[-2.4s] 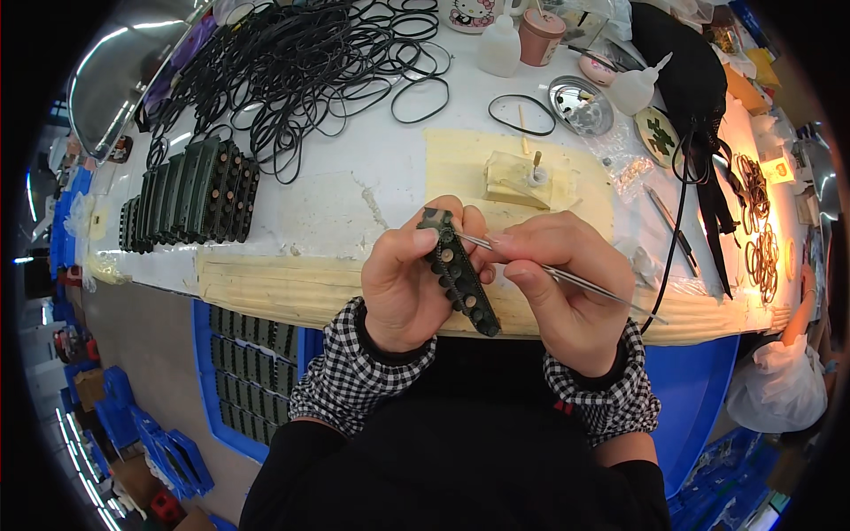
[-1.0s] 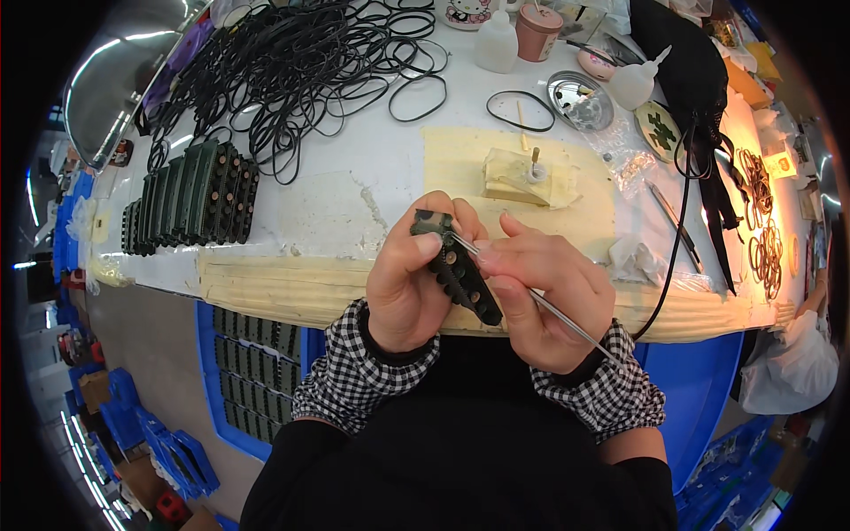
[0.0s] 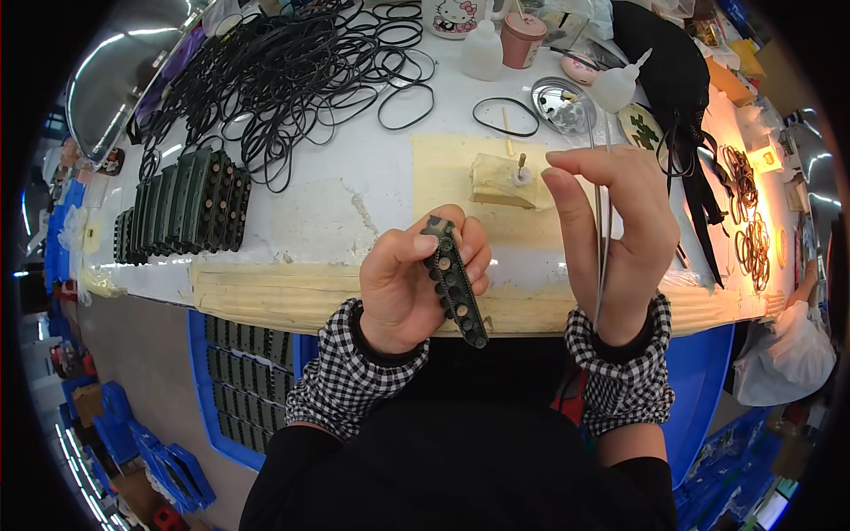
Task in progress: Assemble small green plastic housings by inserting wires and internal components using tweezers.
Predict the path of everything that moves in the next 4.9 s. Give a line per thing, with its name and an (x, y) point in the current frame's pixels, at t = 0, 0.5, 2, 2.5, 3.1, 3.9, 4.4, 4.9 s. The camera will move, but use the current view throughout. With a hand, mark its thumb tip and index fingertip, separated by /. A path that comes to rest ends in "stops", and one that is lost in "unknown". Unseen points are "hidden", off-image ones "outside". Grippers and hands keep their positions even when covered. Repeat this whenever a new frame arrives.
green plastic toy tank chassis: (454, 281) (454, 282) (452, 284) (452, 285) (451, 284) (452, 285) (451, 285) (431, 250)
metal tweezers: (602, 226) (580, 215) (551, 230) (552, 226) (553, 227) (571, 229) (560, 228) (602, 220)
thin glue applicator needle: (521, 163) (527, 166) (479, 221) (478, 219) (479, 223) (483, 227) (482, 223) (546, 170)
left hand: (420, 237)/(442, 245) (418, 237)/(441, 245) (414, 239)/(466, 225) (416, 237)/(465, 226) (414, 237)/(466, 229) (410, 236)/(452, 240) (410, 237)/(459, 237) (456, 253)/(437, 234)
right hand: (546, 173)/(568, 165) (548, 161)/(556, 156) (506, 190)/(498, 192) (511, 187)/(503, 192) (515, 186)/(506, 195) (526, 191)/(522, 191) (514, 190)/(506, 195) (562, 162)/(578, 165)

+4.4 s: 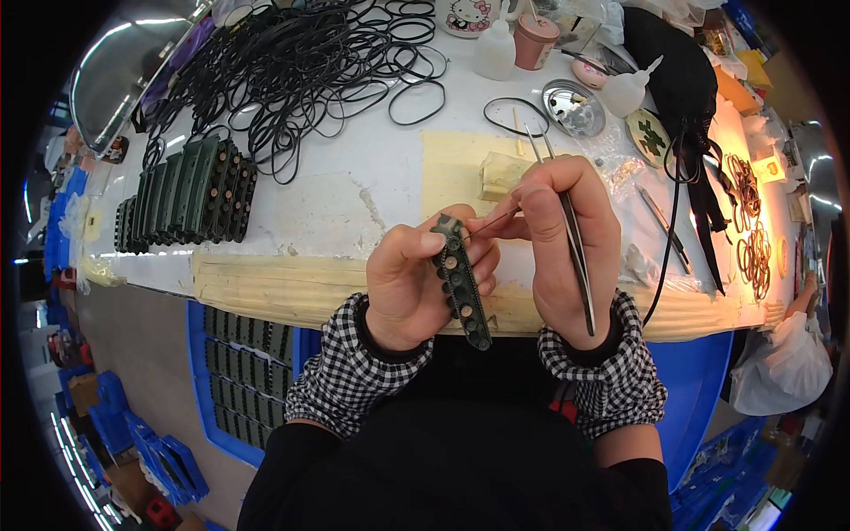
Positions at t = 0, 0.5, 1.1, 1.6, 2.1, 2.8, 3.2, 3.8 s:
green plastic toy tank chassis: (460, 281) (440, 246) (462, 247) (463, 245) (439, 227) (447, 247) (446, 253) (452, 259)
metal tweezers: (571, 228) (611, 222) (591, 242) (589, 242) (578, 200) (553, 262) (557, 264) (573, 262)
thin glue applicator needle: (494, 220) (559, 170) (519, 238) (517, 235) (542, 173) (548, 169) stops
left hand: (420, 232)/(468, 234) (465, 250)/(447, 230) (472, 263)/(467, 227) (475, 262)/(467, 229) (452, 229)/(450, 207) (458, 256)/(458, 233) (456, 263)/(457, 242) (451, 274)/(463, 243)
right hand: (527, 188)/(518, 193) (574, 163)/(590, 166) (533, 213)/(543, 219) (532, 211)/(545, 214) (551, 166)/(563, 161) (496, 238)/(501, 220) (498, 247)/(500, 231) (523, 237)/(519, 218)

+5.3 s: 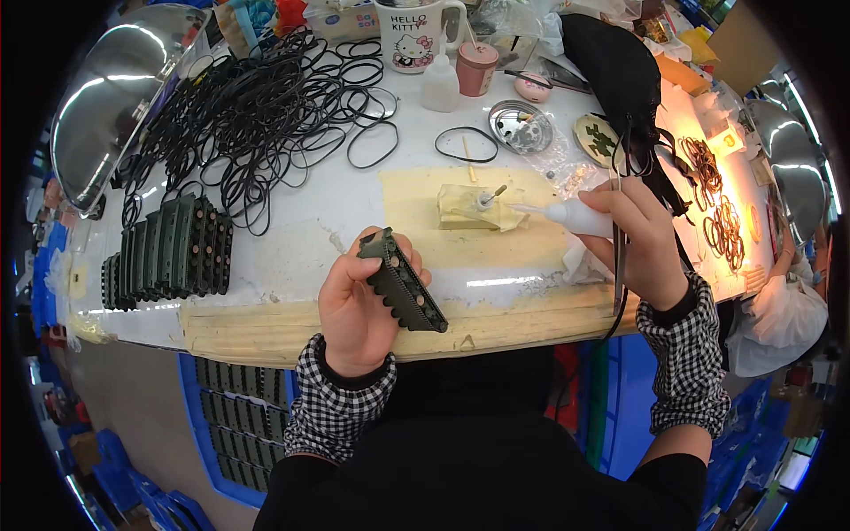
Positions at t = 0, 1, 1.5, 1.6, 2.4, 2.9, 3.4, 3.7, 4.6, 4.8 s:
green plastic toy tank chassis: (402, 281) (401, 282) (393, 275) (379, 286) (419, 304) (391, 331) (391, 321) (397, 326) (390, 320) (383, 312)
metal tweezers: (619, 246) (616, 240) (624, 121) (601, 105) (611, 294) (486, 362) (477, 366) (478, 369) (474, 365) (472, 360)
white squeeze glue bottle: (579, 216) (576, 201) (589, 98) (568, 93) (563, 100) stops
left hand: (369, 258)/(375, 262) (367, 263)/(374, 262) (361, 252)/(387, 236) (344, 262)/(370, 237) (402, 268)/(423, 260) (364, 318)/(391, 290) (341, 303)/(366, 296) (345, 308)/(373, 304) (335, 310)/(361, 305) (329, 291)/(354, 293)
right hand: (586, 236)/(591, 200) (595, 218)/(589, 183) (579, 108)/(590, 103) (560, 102)/(583, 96) (555, 248)/(543, 225) (444, 367)/(430, 297) (441, 357)/(450, 336) (439, 359)/(446, 341) (442, 355)/(447, 336) (439, 352)/(444, 327)

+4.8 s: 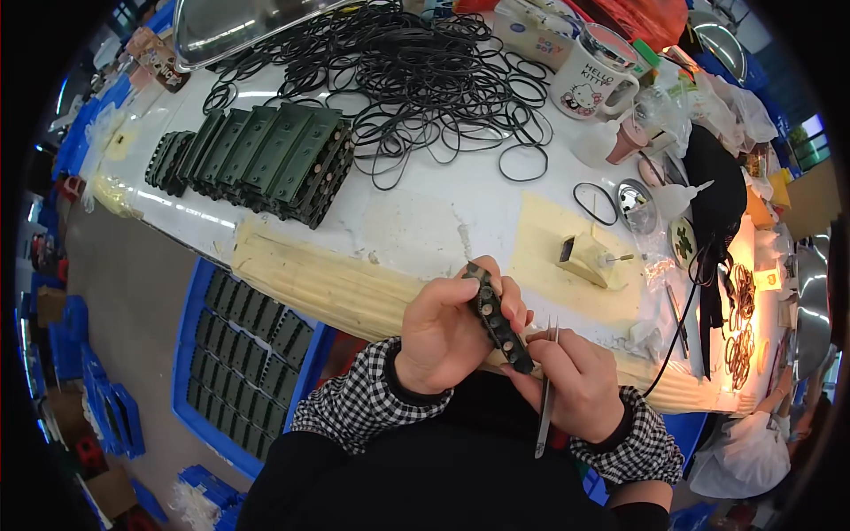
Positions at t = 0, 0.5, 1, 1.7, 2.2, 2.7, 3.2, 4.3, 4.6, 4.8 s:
green plastic toy tank chassis: (495, 319) (490, 320) (451, 255) (467, 262) (465, 263) (456, 272) (486, 298) (532, 315) (541, 346) (504, 334)
metal tweezers: (547, 389) (541, 388) (626, 358) (463, 128) (403, 73) (684, 191) (777, 294) (745, 330) (680, 307) (664, 302)
black rubber track loop: hidden hidden hidden hidden hidden hidden hidden (707, 291) (607, 318) (582, 304)
small bunch of black rubber tracks: hidden hidden hidden hidden (381, 33) (797, 282) (748, 290) hidden hidden hidden
left hand: (464, 280)/(485, 291) (457, 283)/(479, 292) (433, 247)/(447, 213) (459, 253)/(470, 223) (460, 258)/(469, 226) (440, 253)/(453, 218) (472, 276)/(488, 246) (523, 303)/(554, 255) (532, 339)/(567, 311) (491, 317)/(538, 287)
right hand: (517, 372)/(536, 352) (510, 375)/(529, 355) (594, 289)/(578, 210) (361, 43)/(348, 34) (409, 56)/(401, 50) (808, 274)/(800, 263) (759, 278)/(763, 290) (720, 306)/(711, 292) (632, 312)/(613, 300) (618, 301)/(597, 289)

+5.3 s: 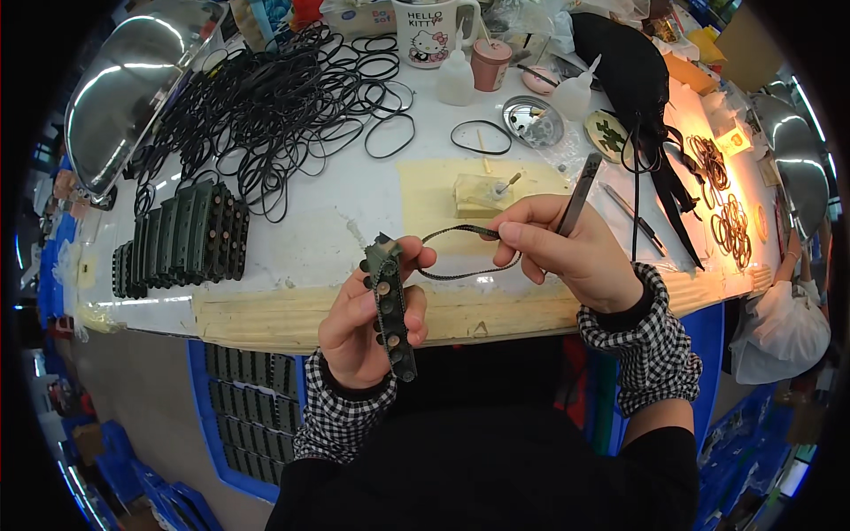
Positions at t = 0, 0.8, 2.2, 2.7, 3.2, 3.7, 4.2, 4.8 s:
green plastic toy tank chassis: (389, 307) (407, 288) (397, 271) (391, 269) (399, 284) (420, 304) (396, 267) (392, 272)
metal tweezers: (572, 212) (572, 223) (482, 226) (454, 252) (507, 270) (485, 267) (452, 293) (417, 347)
black rubber track loop: (466, 252) (478, 223) (405, 251) (408, 235) (401, 239) (443, 275) (403, 226) (411, 236)
left hand: (363, 292)/(411, 236) (388, 276)/(414, 239) (418, 289)/(366, 227) (408, 284)/(358, 227) (389, 284)/(383, 228) (408, 304)/(416, 247) (407, 283)/(362, 218) (383, 258)/(383, 222)
right hand: (506, 228)/(492, 234) (491, 223)/(485, 222) (416, 247)/(420, 246) (406, 267)/(415, 265) (426, 229)/(426, 213) (430, 245)/(433, 236) (415, 264)/(423, 255) (408, 287)/(403, 277)

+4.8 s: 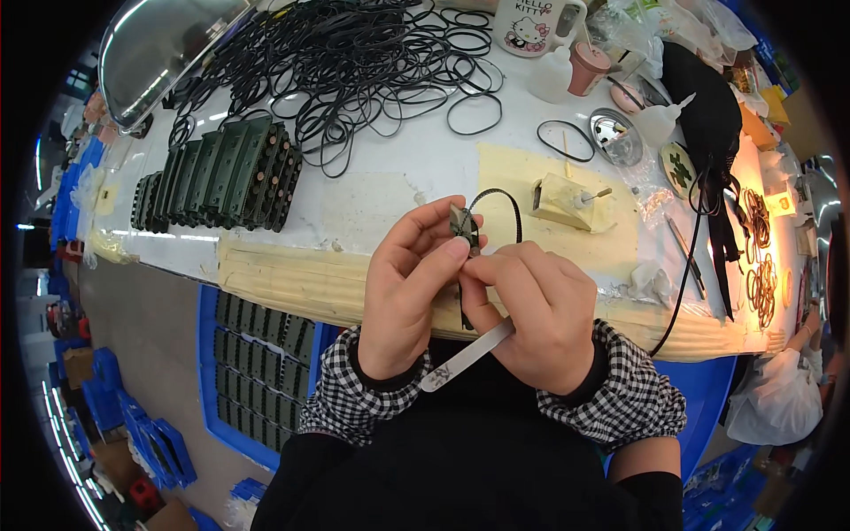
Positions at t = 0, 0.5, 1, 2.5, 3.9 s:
green plastic toy tank chassis: (465, 259) (464, 256) (481, 294) (487, 301) (490, 304)
metal tweezers: (481, 345) (469, 350) (567, 305) (558, 340) (561, 342)
black rubber track loop: (495, 226) (488, 231) (512, 285) (517, 296) (518, 301)
left hand: (461, 243)/(461, 203) (459, 244)/(457, 203) (483, 266)/(494, 222) (497, 266)/(513, 236) (506, 271)/(515, 242)
right hand: (481, 278)/(483, 269) (474, 282)/(480, 278) (518, 251)/(507, 227) (530, 262)/(532, 251) (529, 270)/(535, 257)

